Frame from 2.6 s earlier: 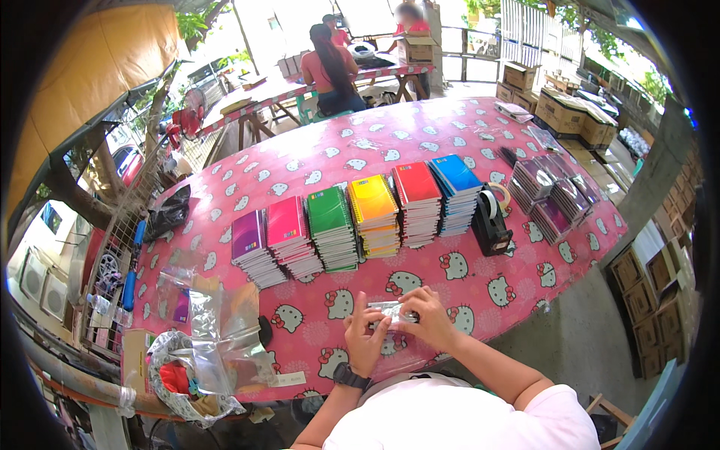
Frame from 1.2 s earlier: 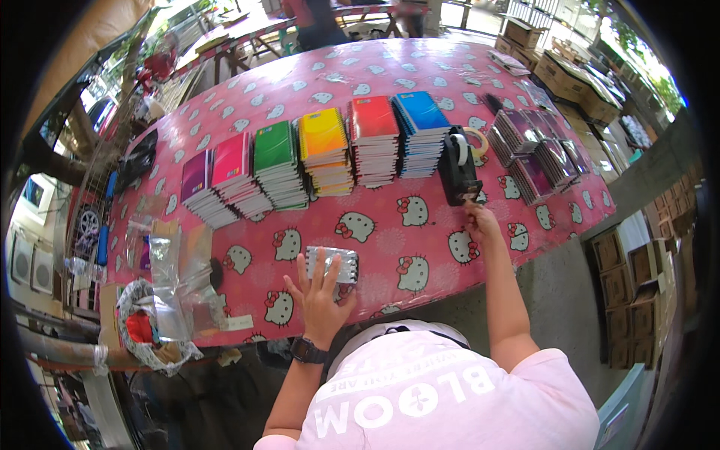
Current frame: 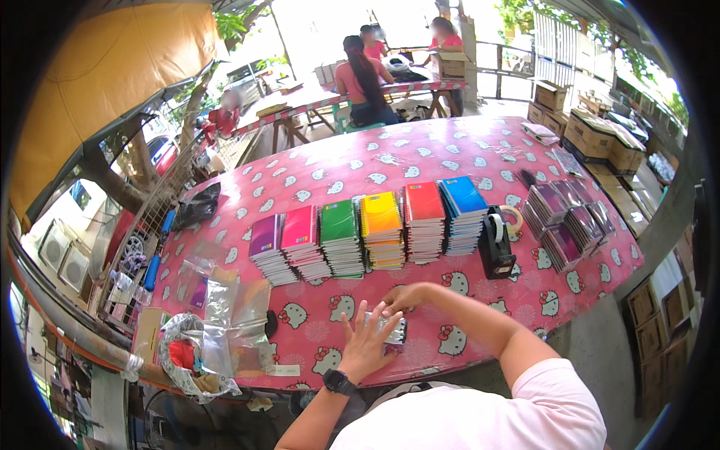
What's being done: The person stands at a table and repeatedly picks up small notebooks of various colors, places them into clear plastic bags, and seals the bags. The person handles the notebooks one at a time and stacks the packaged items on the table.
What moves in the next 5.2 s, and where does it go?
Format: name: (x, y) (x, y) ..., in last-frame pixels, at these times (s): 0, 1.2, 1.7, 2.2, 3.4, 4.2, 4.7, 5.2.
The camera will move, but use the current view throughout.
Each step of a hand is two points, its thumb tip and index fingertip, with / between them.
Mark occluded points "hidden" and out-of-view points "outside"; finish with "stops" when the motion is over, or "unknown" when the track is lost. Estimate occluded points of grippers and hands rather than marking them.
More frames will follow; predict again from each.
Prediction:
plastic-wrapped pack of notebooks: (389, 330) (574, 230) stops
left hand: (394, 352)/(398, 314) (455, 319)/(446, 306) (442, 322)/(421, 307) (371, 344)/(348, 327) (252, 368)/(248, 362) (259, 369)/(257, 364) (259, 376)/(256, 371) (261, 355)/(248, 346)
right hand: (381, 315)/(392, 318) (557, 251)/(570, 231) (581, 241)/(574, 248) (469, 250)/(468, 245) (273, 360)/(271, 354) (274, 362)/(274, 358) (271, 355)/(272, 356) (255, 337)/(259, 338)

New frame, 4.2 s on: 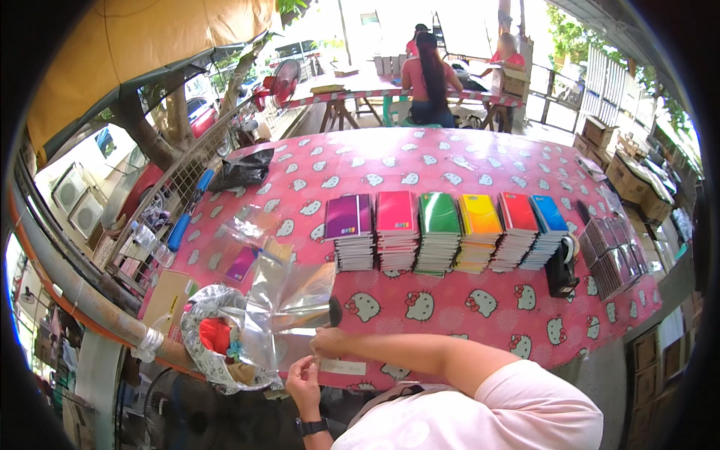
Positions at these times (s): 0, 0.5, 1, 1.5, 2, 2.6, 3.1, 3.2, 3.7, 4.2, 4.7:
clear plastic wrapping sheet: (288, 312) (289, 314) (285, 311) (444, 243) (487, 312) (460, 324) (452, 339) (447, 339) (464, 345) stops
purple spiral notebook: (348, 215) (348, 215) (348, 215) (348, 215) (348, 215) (348, 215) (348, 215) (348, 215) (342, 223) (443, 321) (446, 333)
pink spiral notebook: (396, 210) (396, 210) (396, 210) (396, 210) (396, 210) (396, 210) (396, 210) (396, 210) (396, 210) (395, 208) (419, 222)
left hand: (312, 364)/(309, 357) (310, 371)/(307, 365) (316, 347)/(301, 335) (326, 343)/(312, 328) (459, 327)/(459, 323) (424, 313)/(415, 303) (439, 344)/(435, 324) (445, 345)/(443, 326) (418, 323)/(400, 304) (440, 321)/(439, 311) (444, 335)/(444, 327)
right hand: (319, 354)/(320, 350) (318, 346)/(317, 347) (305, 325)/(309, 327) (495, 237)/(496, 240) (470, 377)/(472, 366) (480, 340)/(480, 320) (468, 323)/(469, 306) (438, 294)/(437, 285) (354, 244)/(349, 237) (392, 233)/(390, 216) (448, 224)/(448, 209)

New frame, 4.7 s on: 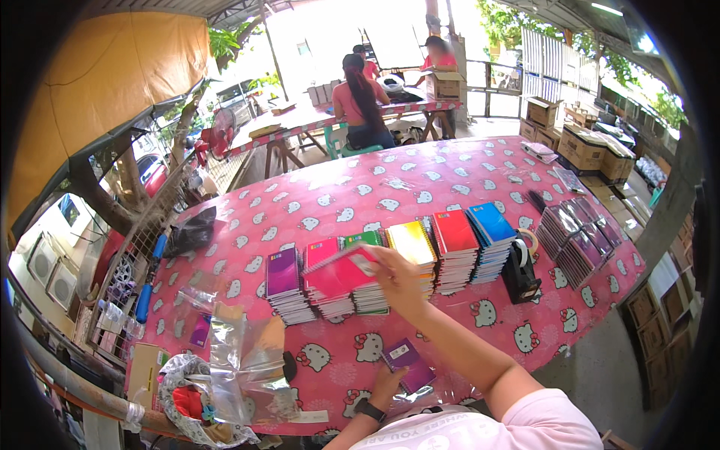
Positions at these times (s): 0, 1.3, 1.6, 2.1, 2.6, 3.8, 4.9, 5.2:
pink spiral notebook: (341, 272) (423, 362) (422, 363) (424, 361) (425, 371) (424, 360) (431, 374) hidden
green spiral notebook: (363, 242) (363, 242) (367, 254) (368, 250) (420, 345) (361, 253) (367, 254) (367, 254)
purple spiral notebook: (282, 271) (282, 271) (282, 271) (282, 271) (282, 271) (282, 271) (397, 340) (419, 364)
left hand: (406, 367)/(406, 358) (413, 360)/(410, 354) (412, 359)/(405, 349) (413, 357)/(406, 345) (383, 344)/(406, 346) (409, 360)/(405, 348) (396, 346)/(404, 344) (411, 358)/(406, 347)
right hand: (374, 268)/(370, 252) (382, 280)/(376, 260) (376, 278)/(371, 268) (379, 257)/(380, 254) (446, 343)/(450, 331) (365, 280)/(357, 267) (391, 313)/(386, 307) (422, 347)/(417, 330)

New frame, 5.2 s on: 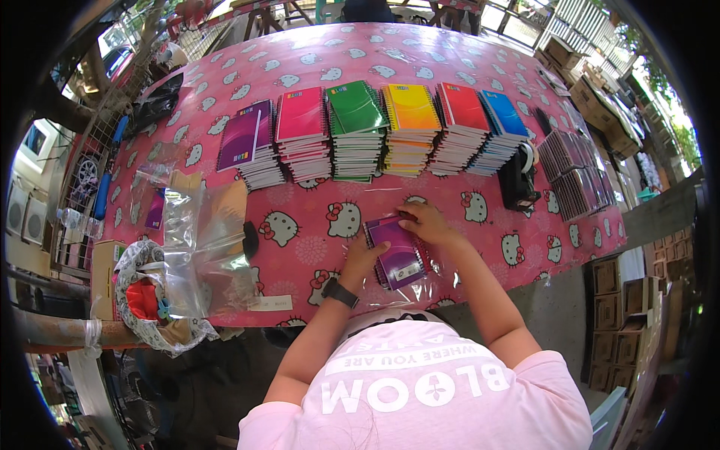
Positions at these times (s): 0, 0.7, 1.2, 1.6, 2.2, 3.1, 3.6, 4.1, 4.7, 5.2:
green spiral notebook: (356, 107) (356, 107) (356, 107) (356, 107) (356, 107) (356, 107) (400, 158) (386, 247) (391, 245) (371, 247)
purple spiral notebook: (395, 250) (395, 248) (414, 249) (416, 250) (416, 249) hidden hidden hidden hidden hidden
pink spiral notebook: (300, 114) (437, 200) (386, 250) (388, 250) (389, 249) (371, 248) hidden hidden hidden hidden
pink spiral notebook: hidden (298, 112) (298, 112) (298, 112) (302, 109) (391, 245) (394, 245) (412, 242) (415, 241) hidden
yellow spiral notebook: (412, 107) (412, 107) (412, 107) (412, 107) (412, 107) (412, 107) (412, 107) (412, 107) (410, 111) (397, 246)
left hand: (388, 241)/(383, 228) (375, 230)/(376, 227) (388, 244)/(383, 234) (390, 243)/(382, 231) (383, 239)/(379, 230) (385, 243)/(378, 230) (360, 228)/(371, 229) (383, 242)/(376, 229) (385, 241)/(379, 231) (388, 247)/(379, 231)
right hand: (400, 230)/(396, 210) (463, 197)/(462, 191) (419, 279)/(423, 279) (292, 145)/(277, 132) (286, 136)/(273, 124) (367, 173)/(361, 158) (431, 149)/(433, 139) (410, 148)/(412, 122) (427, 121)/(421, 111) (405, 180)/(403, 165)

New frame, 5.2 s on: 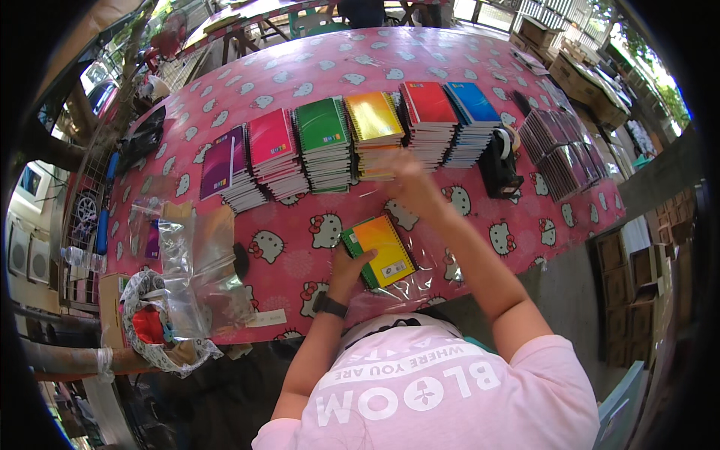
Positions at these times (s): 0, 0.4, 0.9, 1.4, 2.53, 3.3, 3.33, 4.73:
clear plastic wrapping sheet: (394, 261) (394, 261) (394, 261) (394, 261) (394, 261) (394, 261) (394, 261) (403, 249)
yellow spiral notebook: (384, 250) (384, 248) (394, 250) (400, 253) (414, 231) hidden hidden hidden
red spiral notebook: (429, 102) (424, 101) (371, 252) (373, 252) (377, 230) hidden hidden hidden
blue spiral notebook: (472, 102) (472, 102) (472, 102) (470, 99) (386, 264) (375, 269) (375, 270) (386, 237)
left hand: (375, 252)/(365, 237) (373, 250)/(365, 237) (361, 241)/(364, 237) (370, 247)/(364, 235) (384, 264)/(364, 229) (378, 276)/(350, 239) (377, 276)/(350, 242) (367, 230)/(350, 228)
right hand: (381, 184)/(377, 170) (418, 121)/(416, 108) (401, 244)/(407, 238) (461, 121)/(469, 108) (400, 260)/(415, 208) (385, 275)/(378, 230) (385, 276)/(376, 232) (449, 243)/(453, 230)

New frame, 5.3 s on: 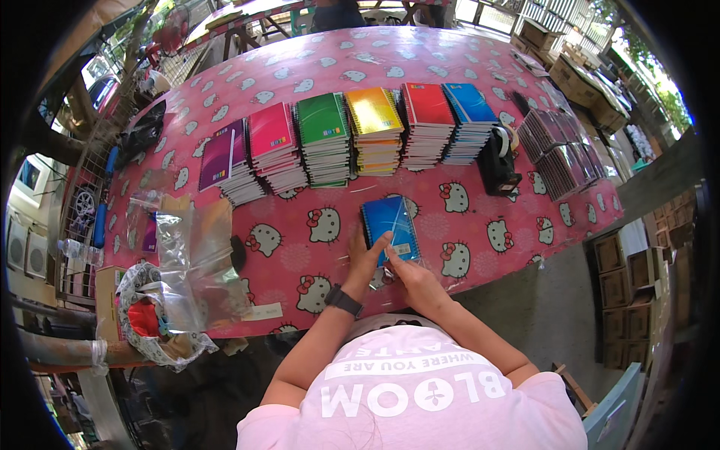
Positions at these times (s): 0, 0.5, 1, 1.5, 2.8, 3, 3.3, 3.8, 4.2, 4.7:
clear plastic wrapping sheet: (390, 241) (403, 236) (412, 218) (410, 224) (420, 225) (421, 223) (419, 218) (431, 213) (452, 220) (424, 223)
left hand: (387, 234)/(378, 224) (393, 249)/(372, 226) (387, 249)/(363, 225) (378, 265)/(359, 234) (389, 241)/(373, 220) (378, 220)/(369, 215) (381, 221)/(373, 215) (378, 226)/(359, 219) (373, 226)/(364, 222) (353, 223)/(363, 219)
right hand: (400, 281)/(388, 245) (408, 260)/(407, 229) (387, 199)/(384, 169) (400, 236)/(402, 201) (404, 230)/(420, 202) (404, 231)/(416, 202) (402, 232)/(412, 201) (418, 268)/(425, 226) (434, 293)/(434, 291) (376, 230)/(373, 204)

